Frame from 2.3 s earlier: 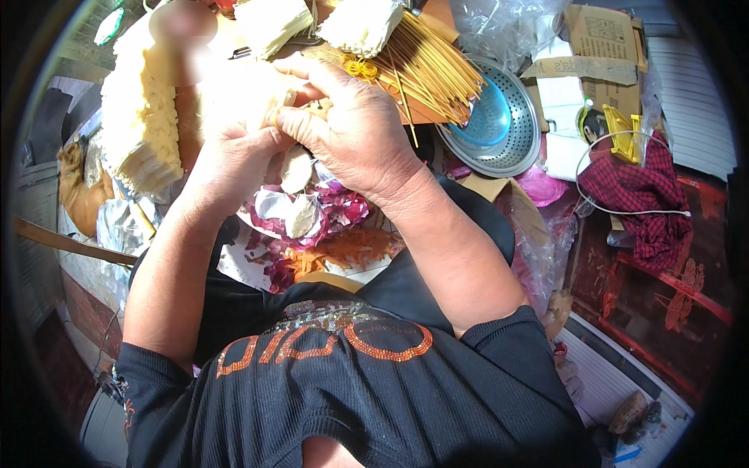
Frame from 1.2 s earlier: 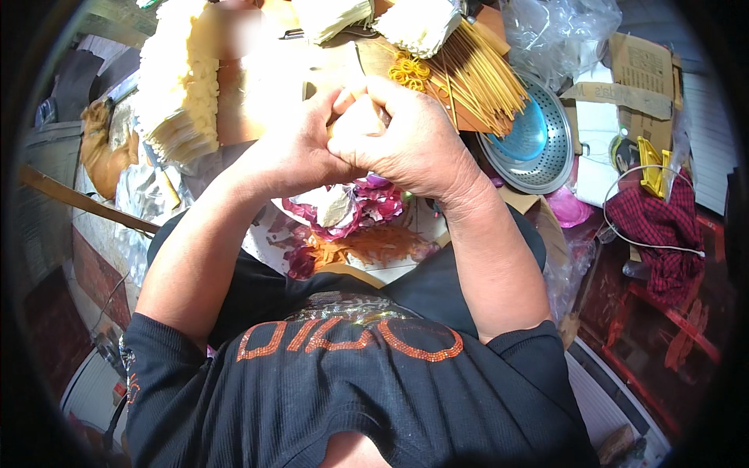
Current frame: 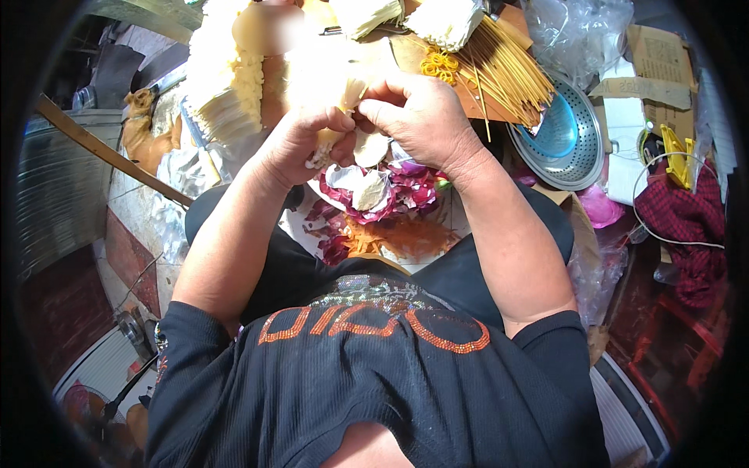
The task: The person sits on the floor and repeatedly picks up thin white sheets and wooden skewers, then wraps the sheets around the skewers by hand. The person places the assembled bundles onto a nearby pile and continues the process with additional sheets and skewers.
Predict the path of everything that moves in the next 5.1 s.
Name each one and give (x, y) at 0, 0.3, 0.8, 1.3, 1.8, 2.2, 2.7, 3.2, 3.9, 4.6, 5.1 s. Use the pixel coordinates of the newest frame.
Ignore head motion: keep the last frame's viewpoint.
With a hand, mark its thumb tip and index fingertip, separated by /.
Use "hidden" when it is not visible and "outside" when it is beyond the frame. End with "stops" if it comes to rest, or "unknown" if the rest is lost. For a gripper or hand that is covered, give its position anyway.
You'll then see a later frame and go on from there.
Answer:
white enoki mushroom bunch: (337, 119) (331, 145) (339, 157) (340, 168) (313, 162) (188, 63) (214, 4) (221, 6) outside hidden hidden
white enoki mushroom bunch: hidden (328, 89) (328, 89) (328, 89) (328, 89) (328, 89) (328, 89) (328, 89) (328, 89) (337, 79) (355, 89)
left hand: (347, 115)/(366, 125) (326, 120)/(357, 133) (347, 150)/(358, 149) (352, 174)/(356, 168) (323, 153)/(330, 153) (190, 75)/(196, 73) (199, 10)/outside (218, 21)/(216, 23) (308, 34)/(301, 12) (340, 81)/(326, 48) (370, 124)/(343, 60)
right hand: (367, 105)/(367, 101) (364, 108)/(370, 108) (367, 113)/(373, 109) (374, 121)/(377, 111) (375, 138)/(379, 125) (371, 148)/(370, 138) (362, 178)/(360, 167) (358, 198)/(358, 192) (351, 212)/(352, 205) (368, 161)/(368, 150) (349, 102)/(362, 97)

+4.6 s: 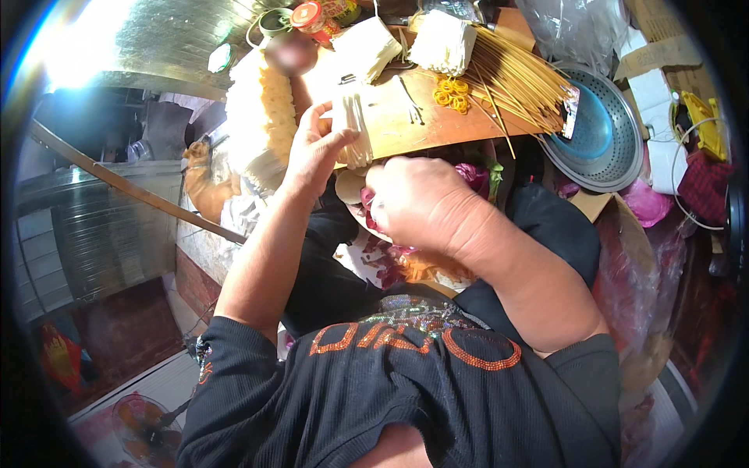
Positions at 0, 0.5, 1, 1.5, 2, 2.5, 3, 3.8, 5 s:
white enoki mushroom bunch: (352, 129) (360, 140) (364, 145) (372, 147) (354, 146) (288, 129) (275, 127) (366, 239) (402, 263)
small clump of white enoki mushrooms: hidden hidden hidden hidden (388, 143) (405, 128) (411, 121) (395, 124) (395, 124)
left hand: (353, 132)/(338, 101) (379, 170)/(349, 114) (363, 141)/(377, 131) (378, 145)/(388, 128) (366, 147)/(371, 137) (294, 112)/(308, 107) (267, 117)/(287, 100) (363, 222)/(378, 214) (413, 276)/(420, 254)
right hand: (385, 202)/(387, 191) (357, 154)/(373, 144) (371, 156)/(378, 147) (385, 159)/(393, 149) (382, 155)/(398, 145) (399, 135)/(417, 130) (406, 127)/(419, 126) (394, 218)/(388, 227) (417, 276)/(414, 263)

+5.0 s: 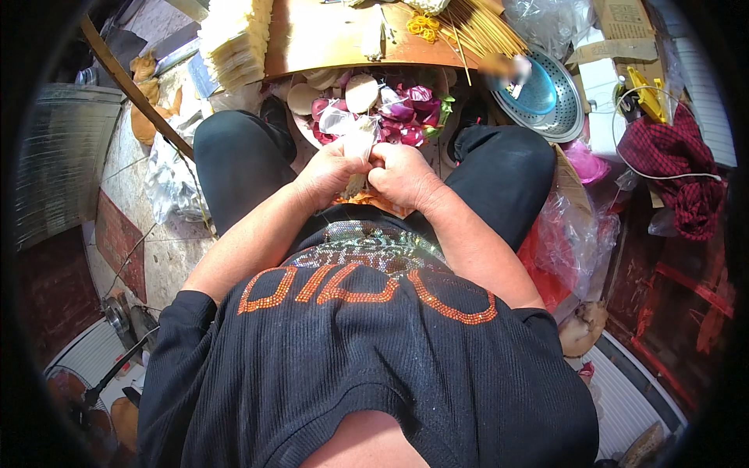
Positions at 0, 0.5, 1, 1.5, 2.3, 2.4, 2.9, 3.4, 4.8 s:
white enoki mushroom bunch: (358, 154) (355, 153) (349, 157) (350, 163) (353, 170) (353, 170) (349, 169) (354, 163) (352, 173)
left hand: (369, 167)/(377, 150) (361, 168)/(369, 150) (366, 175)/(368, 163) (365, 182)/(366, 174) (366, 187)/(372, 176) (369, 188)/(373, 177) (372, 188)/(376, 169) (376, 178)/(379, 146) (366, 178)/(368, 184)
right hand: (372, 171)/(367, 162) (371, 157)/(371, 151) (356, 159)/(364, 153) (356, 160)/(358, 147) (360, 161)/(372, 157) (358, 160)/(371, 155) (357, 158)/(360, 152) (355, 153)/(355, 148) (360, 158)/(360, 151)

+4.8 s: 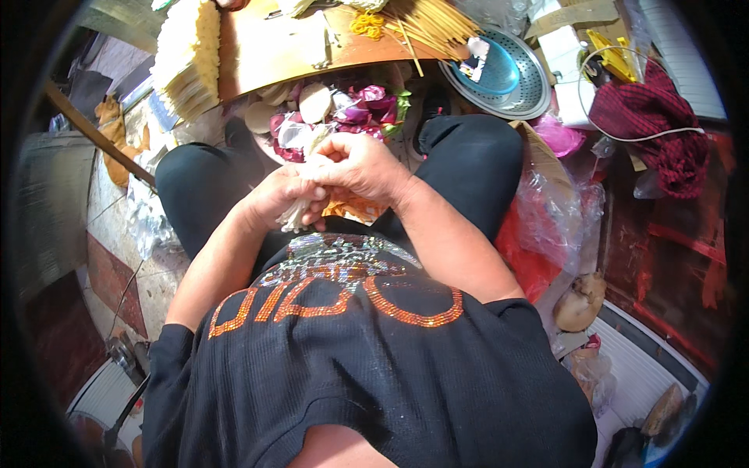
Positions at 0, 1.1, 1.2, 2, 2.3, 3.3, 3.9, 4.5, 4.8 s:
white enoki mushroom bunch: (307, 187) (308, 165) (309, 165) (312, 173) (308, 189) (309, 173) (314, 141) (282, 37) (282, 29)
left hand: (321, 190)/(325, 195) (328, 171)/(337, 158) (329, 173)/(338, 157) (329, 184)/(335, 177) (327, 193)/(336, 181) (338, 187)/(338, 186) (330, 164)/(335, 154) (301, 32)/(294, 44) (302, 22)/(294, 33)
right hand: (310, 171)/(311, 164) (314, 158)/(308, 144) (313, 159)/(307, 146) (306, 166)/(306, 156) (308, 168)/(310, 162) (312, 154)/(313, 153) (317, 127)/(317, 125) (406, 29)/(407, 28) (409, 38)/(407, 35)

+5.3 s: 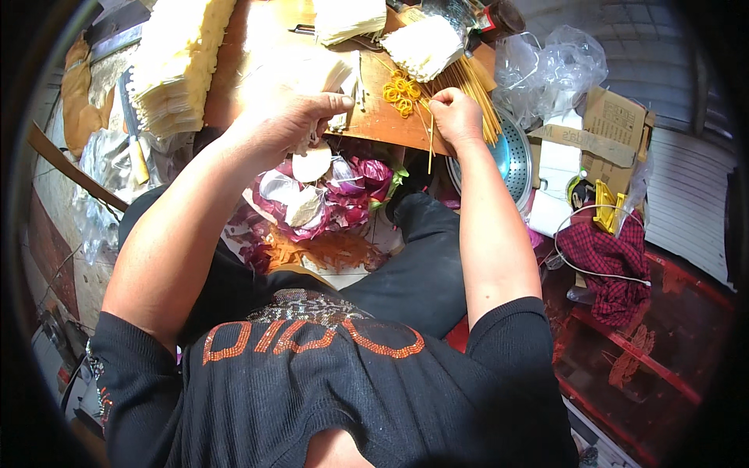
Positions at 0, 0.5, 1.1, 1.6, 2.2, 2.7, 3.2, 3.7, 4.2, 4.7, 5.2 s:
white enoki mushroom bunch: (324, 96) (333, 102) (307, 82) (311, 106) (309, 111) (321, 118) (320, 115) (287, 101) (290, 98) (317, 107) (325, 113)
thin sprig of white enoki mushrooms: hidden hidden hidden hidden hidden hidden hidden (373, 106) (370, 99) (360, 77) (371, 85)
yellow rubber band: (426, 101) (363, 108) (370, 101) (377, 94) (351, 100) hidden hidden hidden hidden hidden hidden
left hand: (347, 108)/(332, 104) (358, 119)/(353, 110) (326, 98)/(326, 91) (333, 112)/(336, 101) (331, 76)/(337, 88) (346, 94)/(357, 97) (343, 100)/(347, 103) (312, 82)/(315, 92) (316, 78)/(317, 88) (342, 111)/(335, 130) (336, 130)/(326, 141)
right hand: (432, 104)/(433, 103) (370, 114)/(367, 115) (353, 127)/(338, 130) (355, 98)/(347, 81) (351, 113)/(336, 108) (341, 120)/(333, 112) (340, 121)/(344, 118) (368, 110)/(381, 116) (369, 96)/(376, 107) (367, 71)/(367, 81) (382, 72)/(384, 84)

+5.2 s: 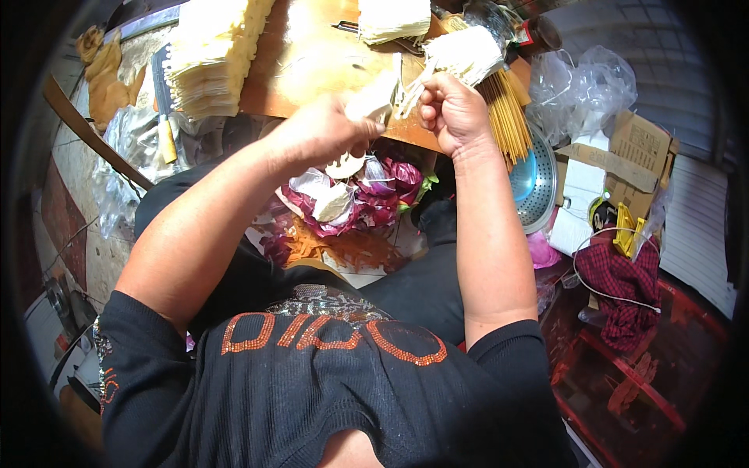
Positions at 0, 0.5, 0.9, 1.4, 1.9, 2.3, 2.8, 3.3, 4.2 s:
white enoki mushroom bunch: (367, 111) (347, 96) (354, 99) (357, 101) (369, 116) (376, 121) (361, 94) (352, 105) (353, 84)
thin sprig of white enoki mushrooms: (415, 89) (397, 104) (395, 108) (397, 108) hidden hidden hidden hidden hidden
left hand: (378, 130)/(366, 139) (375, 99)/(359, 115) (382, 108)/(368, 119) (384, 100)/(371, 118) (394, 133)/(387, 140) (387, 141)/(391, 133) (387, 101)/(383, 118) (378, 109)/(378, 115) (383, 81)/(376, 96)
right hand: (426, 78)/(428, 89) (396, 104)/(402, 111) (403, 105)/(400, 103) (410, 84)/(401, 69) (366, 120)/(380, 82) (373, 117)/(380, 111) (414, 82)/(397, 77) (389, 105)/(372, 108) (404, 111)/(369, 110)

